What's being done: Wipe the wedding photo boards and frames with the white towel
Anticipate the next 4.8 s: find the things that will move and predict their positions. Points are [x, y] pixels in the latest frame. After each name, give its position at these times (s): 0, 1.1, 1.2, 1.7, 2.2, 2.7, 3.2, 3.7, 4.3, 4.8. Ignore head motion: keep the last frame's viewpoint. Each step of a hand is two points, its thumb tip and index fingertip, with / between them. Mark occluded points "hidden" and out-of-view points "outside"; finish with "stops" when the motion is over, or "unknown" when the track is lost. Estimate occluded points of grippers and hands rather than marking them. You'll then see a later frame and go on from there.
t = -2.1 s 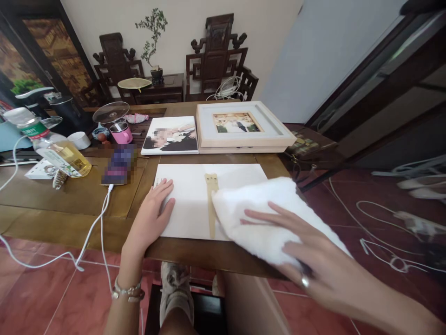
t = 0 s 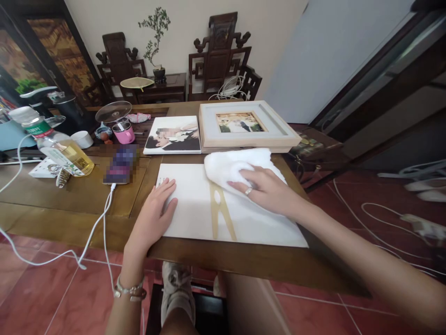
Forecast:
white towel: [240, 169] [218, 186] [218, 173] [219, 162] [225, 234] [214, 166] [222, 229] [215, 184] [207, 233] [202, 170]
left hand: [177, 199]/[179, 185] [177, 199]/[180, 185] [176, 199]/[180, 185] [177, 199]/[179, 184] [175, 199]/[180, 185] [177, 200]/[179, 185] [172, 199]/[180, 185] [174, 196]/[179, 183] [163, 193]/[172, 177] [176, 199]/[181, 185]
right hand: [231, 182]/[251, 191] [220, 210]/[217, 216] [214, 193]/[217, 199] [208, 177]/[211, 183] [220, 274]/[218, 282] [202, 184]/[197, 183] [207, 269]/[206, 273] [204, 209]/[198, 206] [198, 282]/[191, 277] [186, 183]/[190, 190]

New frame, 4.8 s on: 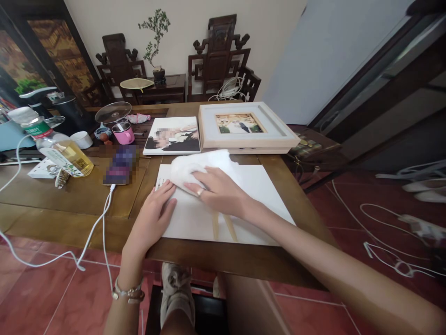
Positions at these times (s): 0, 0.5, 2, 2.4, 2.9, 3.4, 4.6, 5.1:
white towel: [202, 170] [193, 163] [270, 184] [280, 231] [245, 163] [275, 232] [230, 229] [217, 180]
right hand: [186, 183]/[190, 191] [180, 169]/[184, 179] [261, 205]/[282, 219] [299, 276]/[297, 279] [234, 168]/[255, 177] [277, 270]/[289, 287] [230, 270]/[221, 279] [210, 201]/[205, 202]

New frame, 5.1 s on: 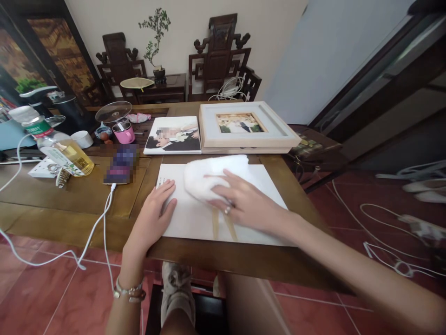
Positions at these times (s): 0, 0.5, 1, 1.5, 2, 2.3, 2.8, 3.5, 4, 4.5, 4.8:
white towel: [218, 180] [214, 180] [220, 228] [213, 168] [212, 234] [217, 190] [190, 168] [274, 192] [271, 205] [275, 193] [275, 225]
left hand: [177, 200]/[179, 186] [176, 199]/[180, 185] [174, 199]/[180, 185] [165, 194]/[171, 175] [169, 195]/[175, 180] [174, 198]/[176, 185] [175, 198]/[179, 187] [174, 198]/[177, 186] stops
right hand: [211, 200]/[206, 201] [201, 205]/[193, 202] [221, 267]/[206, 267] [192, 183]/[187, 181] [221, 280]/[206, 282] [217, 212]/[217, 221] [178, 176]/[180, 184] [271, 213]/[289, 230] [272, 236]/[278, 248] [266, 214]/[279, 228] [281, 263]/[293, 279]

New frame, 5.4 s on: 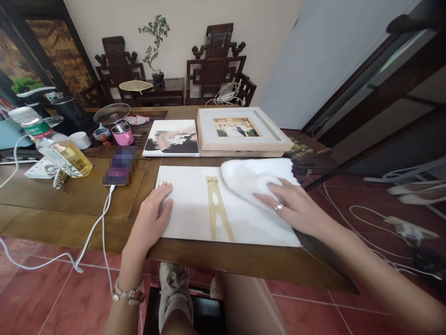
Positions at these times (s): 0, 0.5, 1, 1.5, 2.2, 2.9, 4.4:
white towel: [258, 181] [265, 207] [256, 192] [253, 176] [265, 191] [267, 202] [255, 204]
right hand: [255, 195]/[276, 206] [270, 242]/[277, 254] [258, 212]/[273, 223] [248, 191]/[265, 203] [263, 214]/[273, 227] [265, 228]/[271, 241] [257, 227]/[265, 238]

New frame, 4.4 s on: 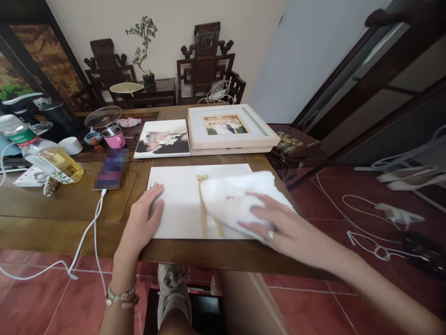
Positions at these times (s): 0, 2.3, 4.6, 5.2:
white towel: [240, 201] [261, 172] [257, 210] [257, 210]
large black wedding photo board with white back and stand: [203, 201] [186, 142] [144, 224] [115, 180]
small white wedding photo board: [163, 138] [163, 138] [151, 137] [140, 124]
left hand: [164, 201]/[167, 188] [121, 194]/[123, 162] [136, 272]/[120, 240] [123, 214]/[119, 200]
right hand: [243, 223]/[251, 233] [246, 196]/[257, 207] [165, 157]/[162, 148] [165, 141]/[161, 132]

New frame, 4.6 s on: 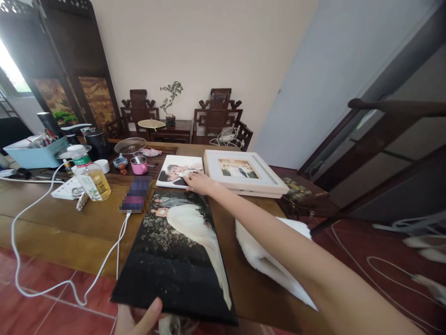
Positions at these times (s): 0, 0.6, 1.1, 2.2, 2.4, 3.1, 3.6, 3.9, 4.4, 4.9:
white towel: [272, 256] [272, 256] [272, 256] [272, 256] [272, 256] [272, 256] [272, 256] [272, 256] [272, 256] [331, 248]
large black wedding photo board with white back and stand: [178, 249] [174, 209] [178, 192] [184, 182] [189, 183] [193, 180] stops
small white wedding photo board: [180, 171] [176, 161] [179, 167] [188, 164] [199, 160] stops
light wooden wedding photo frame: [240, 169] [240, 169] [240, 169] [240, 169] [240, 169] [238, 167] [245, 162] [266, 138] [218, 208] [208, 242]
left hand: [167, 296]/[143, 262] [163, 237]/[154, 223] [169, 208]/[162, 202] [175, 176]/[178, 176] [175, 174]/[177, 175] [201, 179]/[201, 186] [223, 163]/[217, 161] [226, 164]/[221, 169] [182, 224]/[177, 215] [174, 259]/[166, 251]
right hand: [187, 188]/[184, 180] [190, 176]/[187, 167] [186, 186]/[184, 176] [186, 186]/[186, 178] [207, 173]/[208, 165] [268, 178]/[273, 176] unknown

